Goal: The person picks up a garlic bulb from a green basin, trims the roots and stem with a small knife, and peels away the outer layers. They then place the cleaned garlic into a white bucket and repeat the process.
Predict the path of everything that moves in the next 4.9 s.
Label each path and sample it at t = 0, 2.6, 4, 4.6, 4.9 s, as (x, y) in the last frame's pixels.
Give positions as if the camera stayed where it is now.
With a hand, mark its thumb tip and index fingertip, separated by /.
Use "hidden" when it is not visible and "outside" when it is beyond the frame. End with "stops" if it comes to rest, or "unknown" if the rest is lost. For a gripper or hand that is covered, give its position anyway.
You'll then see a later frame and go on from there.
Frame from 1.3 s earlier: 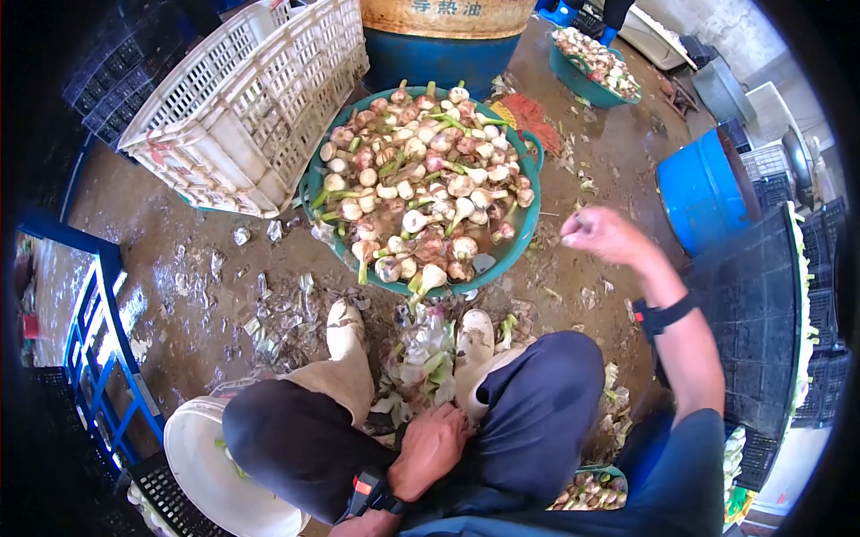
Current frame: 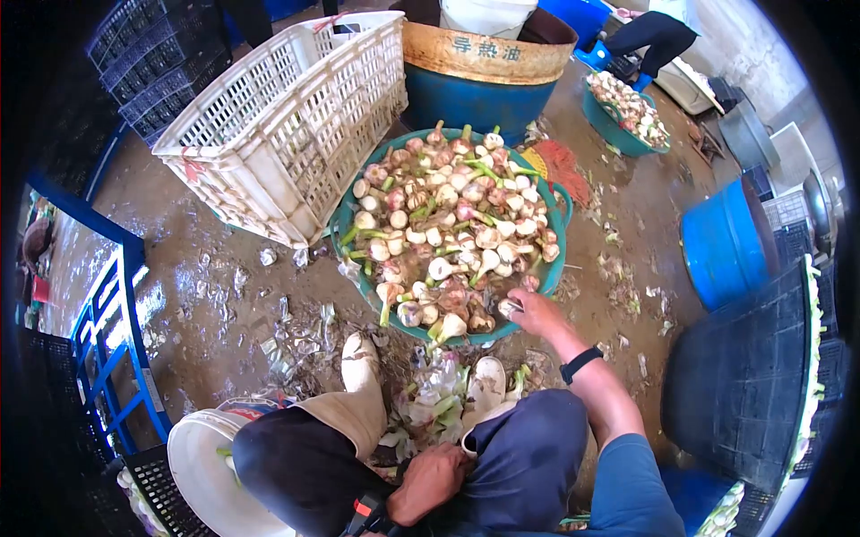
small metal knife: (515, 306) hidden (511, 452) (488, 443) (483, 441)
brownish garlic bulb with short stem: hidden hidden (434, 452) (431, 452) (424, 437)
left hand: (470, 465)/(461, 462) (387, 431)/(369, 423) (410, 417)/(441, 429) (421, 423)/(437, 429) (401, 413)/(424, 416)
right hand: (512, 316)/(511, 297) (496, 214)/(492, 199) (494, 448)/(491, 447) (465, 440)/(466, 440) (481, 425)/(475, 425)

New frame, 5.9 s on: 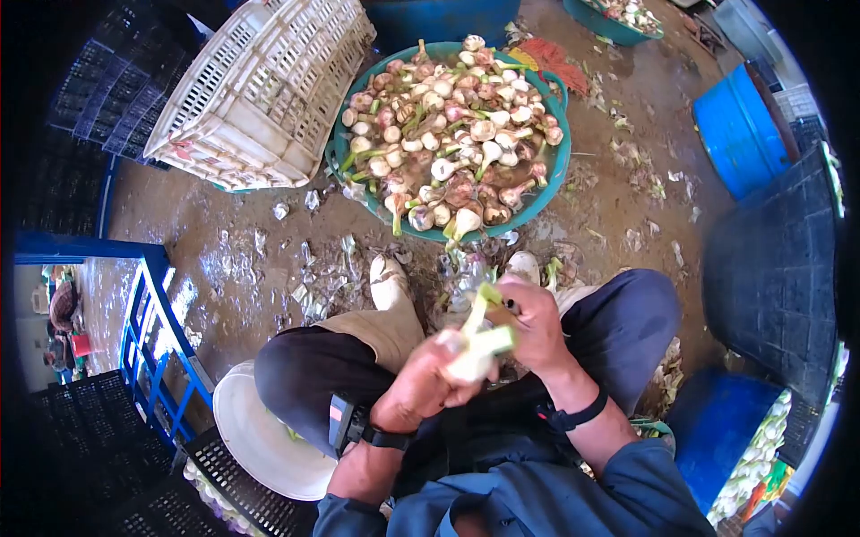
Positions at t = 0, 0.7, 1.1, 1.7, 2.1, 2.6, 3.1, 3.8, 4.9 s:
small metal knife: (511, 306) (521, 311) (513, 322) (499, 315) (516, 301) (565, 269) (526, 290) (582, 271) (634, 73)
brownish garlic bulb with short stem: (470, 357) (453, 335) (474, 365) (475, 366) (485, 366) (509, 302) (494, 325) (519, 288) hidden
left hand: (456, 334)/(490, 341) (459, 349)/(454, 307) (475, 351)/(474, 328) (450, 346)/(452, 336) (472, 351)/(469, 348) (474, 366)/(474, 345) (484, 350)/(484, 340) (473, 358)/(471, 355) (472, 370)/(474, 365)
right hand: (487, 311)/(486, 300) (482, 349)/(474, 328) (489, 361)/(482, 339) (482, 331)/(471, 335) (492, 305)/(490, 322) (539, 254)/(535, 273) (493, 291)/(510, 302) (558, 252)/(552, 269) (611, 92)/(620, 98)

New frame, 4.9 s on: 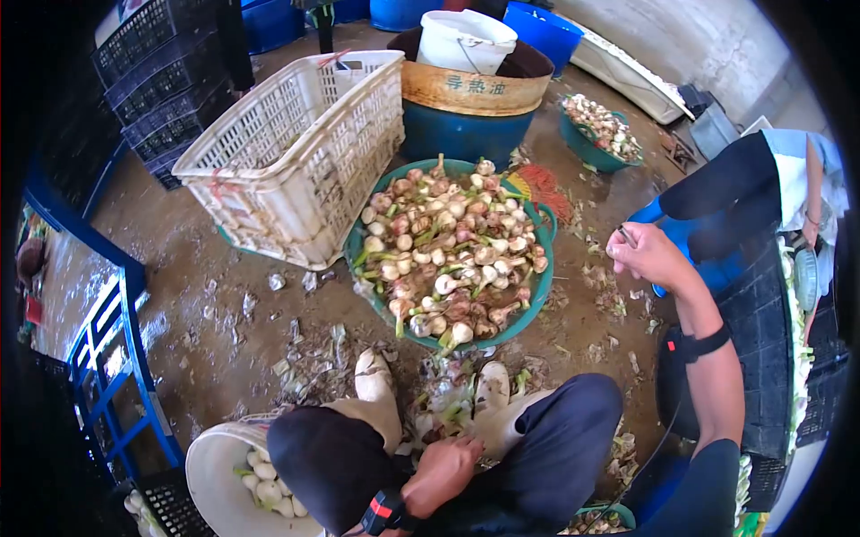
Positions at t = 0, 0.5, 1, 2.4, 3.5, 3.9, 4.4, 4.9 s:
small metal knife: (628, 238) (520, 204) (475, 198) hidden hidden (538, 422) (513, 415) (532, 412)
pinkish garlic bulb with short stem: hidden hidden hidden (543, 327) (481, 417) (459, 433) (468, 432) (454, 429)
left hand: (472, 456)/(472, 453) (473, 439)/(479, 425) (474, 421)/(474, 406) (488, 432)/(497, 430) (470, 417)/(479, 414) (451, 412)/(466, 436) (450, 413)/(467, 431) (436, 408)/(457, 421)
right hand: (609, 252)/(613, 255) (516, 212)/(522, 213) (475, 214)/(484, 203) (542, 369)/(526, 332) (474, 430)/(487, 417) (558, 397)/(522, 424) (500, 411)/(502, 417) (511, 407)/(518, 416)

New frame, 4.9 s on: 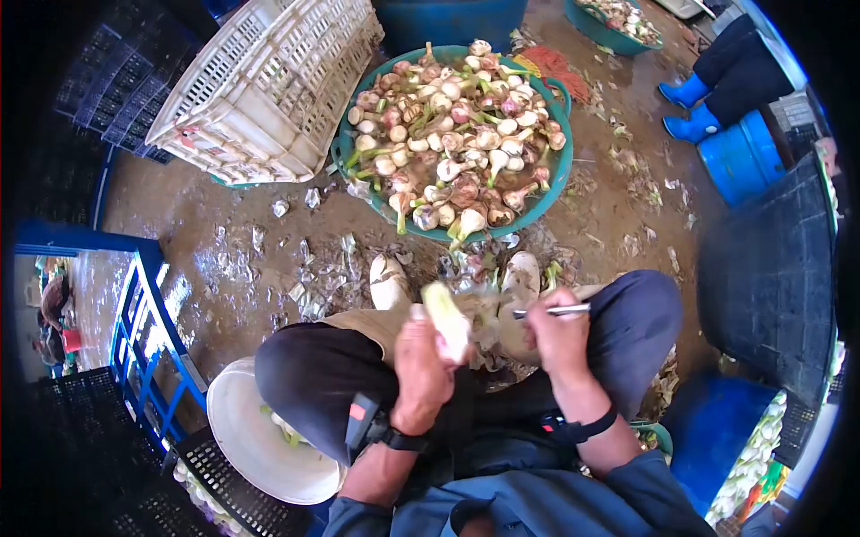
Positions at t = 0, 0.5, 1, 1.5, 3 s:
small metal knife: (551, 310) (531, 306) (509, 302) (527, 309) (622, 273)
pinkish garlic bulb with short stem: (450, 333) (461, 337) (470, 338) (472, 323) (553, 291)
left hand: (425, 308)/(453, 323) (432, 314)/(445, 310) (443, 318)/(460, 311) (477, 331)/(456, 301) (493, 351)/(479, 352)
right hand: (525, 304)/(535, 315) (467, 329)/(472, 332) (485, 306)/(482, 313) (499, 313)/(493, 307) (600, 265)/(589, 268)

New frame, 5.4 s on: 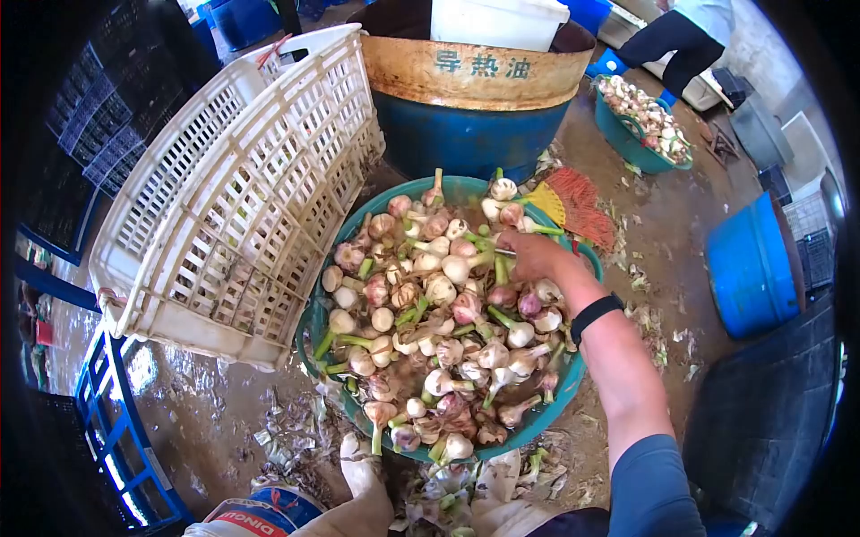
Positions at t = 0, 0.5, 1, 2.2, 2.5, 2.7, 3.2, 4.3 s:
small metal knife: (505, 251) hidden hidden outside outside outside outside outside

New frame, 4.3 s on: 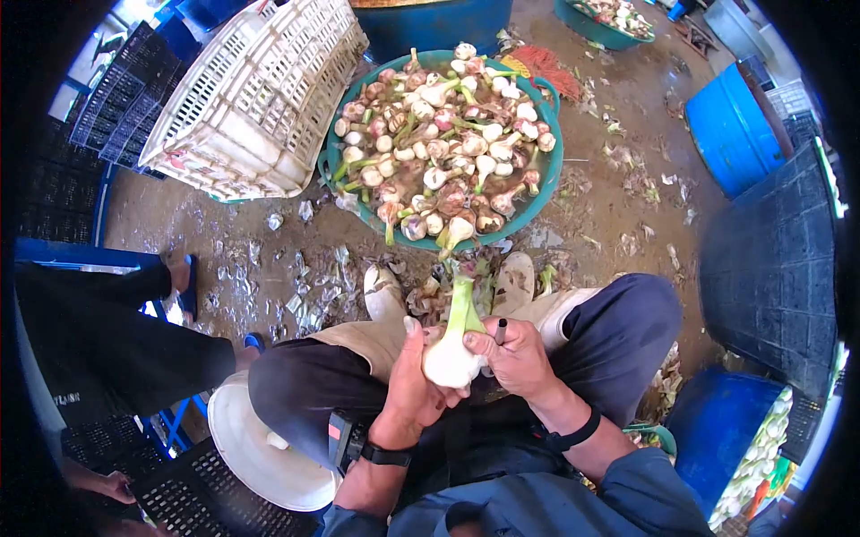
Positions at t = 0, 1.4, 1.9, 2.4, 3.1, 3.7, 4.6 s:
small metal knife: (500, 332) (555, 268) (513, 306) (611, 258) (326, 390) (459, 194) (565, 58)
white garlic bulb with long green stem: (453, 358) (501, 329) (496, 340) (542, 294) (241, 497) hidden hidden
left hand: (417, 323)/(456, 332) (477, 357)/(456, 335) (485, 359)/(479, 350) (478, 366)/(473, 362) (470, 372)/(473, 366) (489, 388)/(482, 383) (486, 376)/(477, 365)
right hand: (467, 341)/(473, 352) (522, 313)/(523, 302) (491, 333)/(500, 331) (589, 259)/(582, 267) (310, 434)/(316, 407) (485, 319)/(489, 317) (539, 69)/(552, 86)

